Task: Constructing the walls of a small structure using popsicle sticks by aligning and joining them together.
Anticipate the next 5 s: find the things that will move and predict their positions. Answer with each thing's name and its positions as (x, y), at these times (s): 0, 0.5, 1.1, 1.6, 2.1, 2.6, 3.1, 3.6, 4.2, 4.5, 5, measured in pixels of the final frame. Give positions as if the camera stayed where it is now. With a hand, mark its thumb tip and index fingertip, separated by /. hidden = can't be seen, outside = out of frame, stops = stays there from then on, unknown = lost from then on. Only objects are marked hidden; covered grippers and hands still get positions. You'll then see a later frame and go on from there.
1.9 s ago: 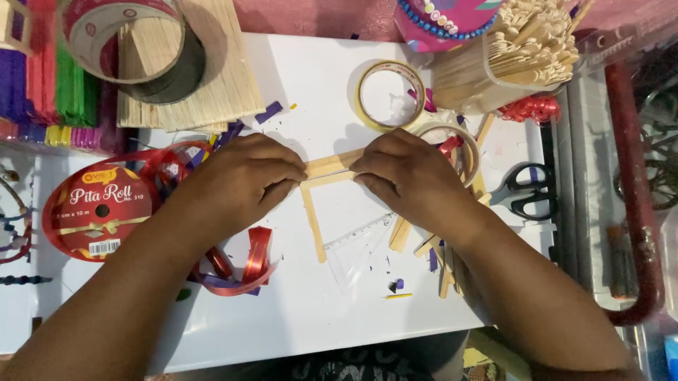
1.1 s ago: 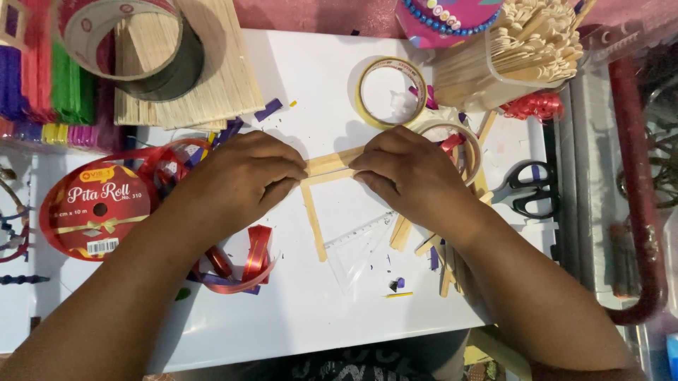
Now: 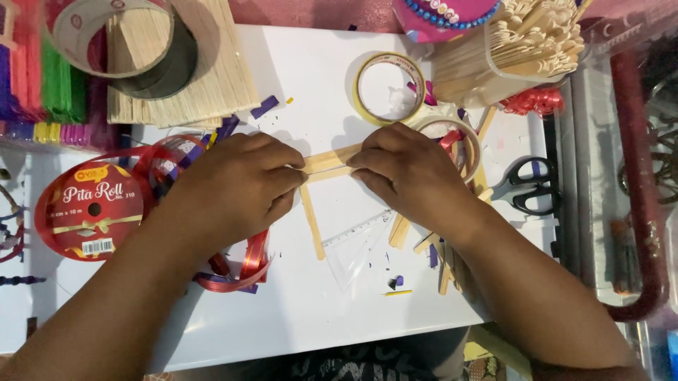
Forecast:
left hand: (297, 185)/(302, 179) (300, 193)/(298, 185) (304, 183)/(304, 180) (304, 182)/(302, 180) (306, 181)/(306, 178) (301, 173)/(291, 187) (288, 187)/(295, 184) (277, 196)/(297, 178) (305, 178)/(312, 168) (297, 180)/(307, 170) (300, 186)/(304, 154)
right hand: (354, 172)/(352, 167) (374, 163)/(373, 158) (378, 166)/(378, 166) (384, 165)/(378, 164) (381, 161)/(377, 159) (372, 167)/(359, 157) (393, 181)/(354, 159) (407, 188)/(380, 154) (373, 164)/(363, 160) (373, 165)/(361, 164) (370, 171)/(361, 163)

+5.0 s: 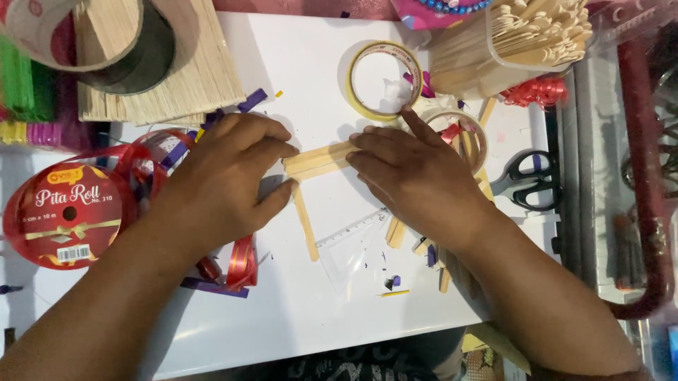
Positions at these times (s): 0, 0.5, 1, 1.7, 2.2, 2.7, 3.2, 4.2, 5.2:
L-shaped popsicle stick panel: (329, 160) (331, 164) (349, 155) (358, 162) (355, 163) (363, 158) (360, 156) (381, 148) (387, 149)
clear plastic triangle ruler: (346, 249) (350, 253) (337, 234) (344, 241) (332, 236) (329, 232) (332, 233) (384, 244) (387, 245)
left hand: (291, 185)/(295, 151) (297, 184)/(297, 157) (295, 172)/(295, 152) (306, 192)/(313, 162) (299, 188)/(309, 160) (290, 194)/(303, 150) (288, 188)/(300, 152) (322, 190)/(326, 165) (324, 191)/(325, 177)
right hand: (365, 168)/(355, 159) (363, 168)/(341, 149) (399, 154)/(396, 122) (414, 159)/(409, 119) (415, 155)/(407, 132) (423, 147)/(418, 122) (423, 148)/(416, 116) (355, 192)/(347, 193) (361, 183)/(347, 182)

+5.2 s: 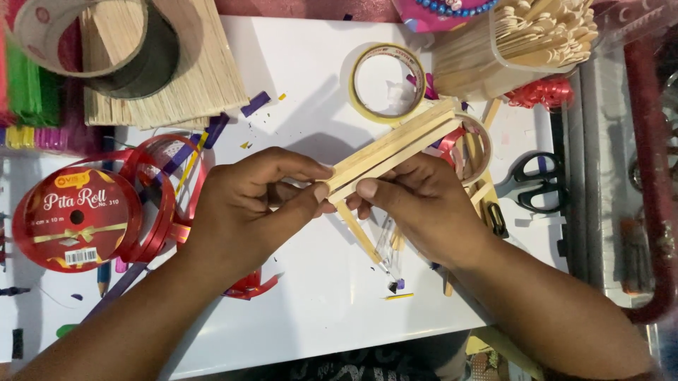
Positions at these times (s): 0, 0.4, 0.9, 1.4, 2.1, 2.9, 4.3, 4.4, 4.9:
L-shaped popsicle stick panel: (389, 150) (390, 150) (391, 150) (393, 150) (393, 153) (387, 153) (379, 160) (379, 160) (373, 160)
clear plastic triangle ruler: (389, 248) (385, 250) (386, 249) (387, 250) (386, 251) (384, 250) (377, 239) (375, 239) (367, 234)
left hand: (326, 193)/(326, 179) (328, 202)/(328, 184) (329, 202)/(327, 188) (325, 204)/(329, 182) (326, 205)/(330, 181) (326, 202)/(311, 193) (320, 199)/(316, 181) (319, 199)/(315, 181) (313, 203)/(310, 182)
right hand: (362, 185)/(349, 184) (363, 184)/(352, 183) (371, 184)/(356, 183) (371, 187)/(355, 183) (371, 185)/(355, 183) (364, 188)/(351, 184) (398, 170)/(385, 166) (398, 170)/(387, 168) (418, 157)/(409, 151)

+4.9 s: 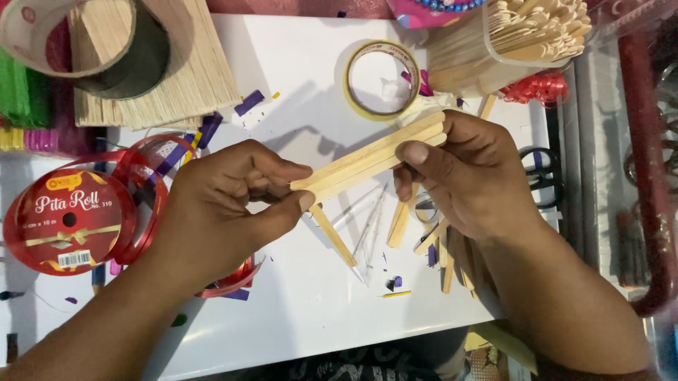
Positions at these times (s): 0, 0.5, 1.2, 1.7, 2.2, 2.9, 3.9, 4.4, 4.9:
clear plastic triangle ruler: (362, 232) (359, 228) (355, 226) (356, 227) (356, 230) (361, 228) (350, 232) (339, 233) (329, 223)
left hand: (307, 202)/(305, 181) (304, 197)/(301, 179) (300, 194)/(298, 177) (301, 194)/(296, 173) (304, 199)/(304, 180) (305, 199)/(302, 170) (299, 196)/(303, 171) (293, 192)/(297, 147) (293, 184)/(285, 145)
right hand: (412, 154)/(403, 148) (415, 153)/(401, 153) (422, 151)/(405, 161) (419, 151)/(411, 152) (428, 141)/(419, 141) (423, 139)/(431, 164) (422, 149)/(409, 123) (420, 145)/(410, 123) (416, 146)/(406, 129)

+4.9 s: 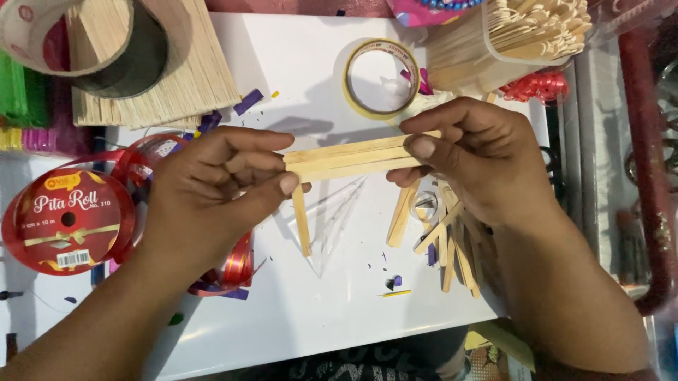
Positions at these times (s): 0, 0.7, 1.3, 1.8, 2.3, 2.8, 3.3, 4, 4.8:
L-shaped popsicle stick panel: (361, 157) (357, 172) (325, 105) (356, 159) (351, 169) (342, 165) (338, 179) (321, 179) (302, 187)
clear plastic triangle ruler: (328, 223) (316, 223) (328, 215) (337, 202) (337, 202) (337, 202) (337, 202) (337, 202) (325, 212)
left hand: (292, 184)/(284, 145) (291, 170)/(283, 136) (248, 142)/(233, 117) (279, 184)/(269, 162) (282, 179)/(276, 161) (274, 165)/(267, 144) (284, 192)/(271, 177) (283, 210)/(291, 206) (268, 240)/(289, 216)
right hand: (415, 145)/(406, 128) (418, 155)/(394, 146) (371, 201)/(378, 205) (439, 165)/(424, 108) (429, 155)/(426, 164) (415, 173)/(403, 140) (428, 122)/(398, 118) (369, 202)/(359, 190) (362, 202)/(343, 209)

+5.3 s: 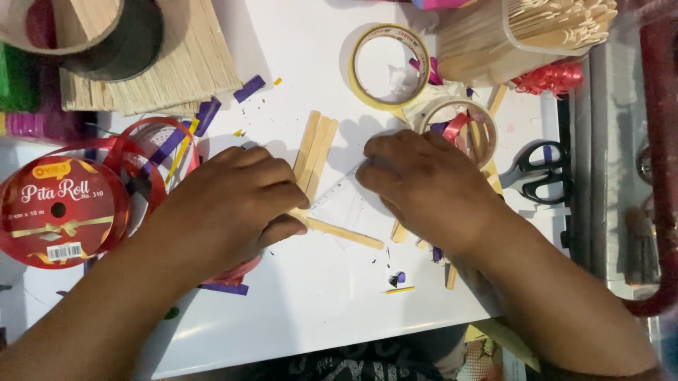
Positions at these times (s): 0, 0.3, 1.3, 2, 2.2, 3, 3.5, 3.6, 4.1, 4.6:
L-shaped popsicle stick panel: (310, 169) (301, 163) (309, 172) (294, 164) (295, 163) stops
clear plastic triangle ruler: (353, 201) (349, 190) (363, 174) (338, 172) (335, 170) (336, 174) stops
left hand: (300, 228)/(296, 210) (296, 229)/(306, 193) (321, 230)/(306, 197) (319, 219)/(300, 182) (316, 222)/(303, 178) (312, 220)/(308, 179) stops
right hand: (382, 183)/(364, 175) (359, 204)/(340, 167) (367, 197)/(368, 153) (362, 186)/(338, 160) (357, 185)/(335, 161) (359, 189)/(336, 164) (357, 193)/(337, 168) (358, 192)/(336, 167) (358, 193)/(336, 167) (373, 189)/(336, 167)

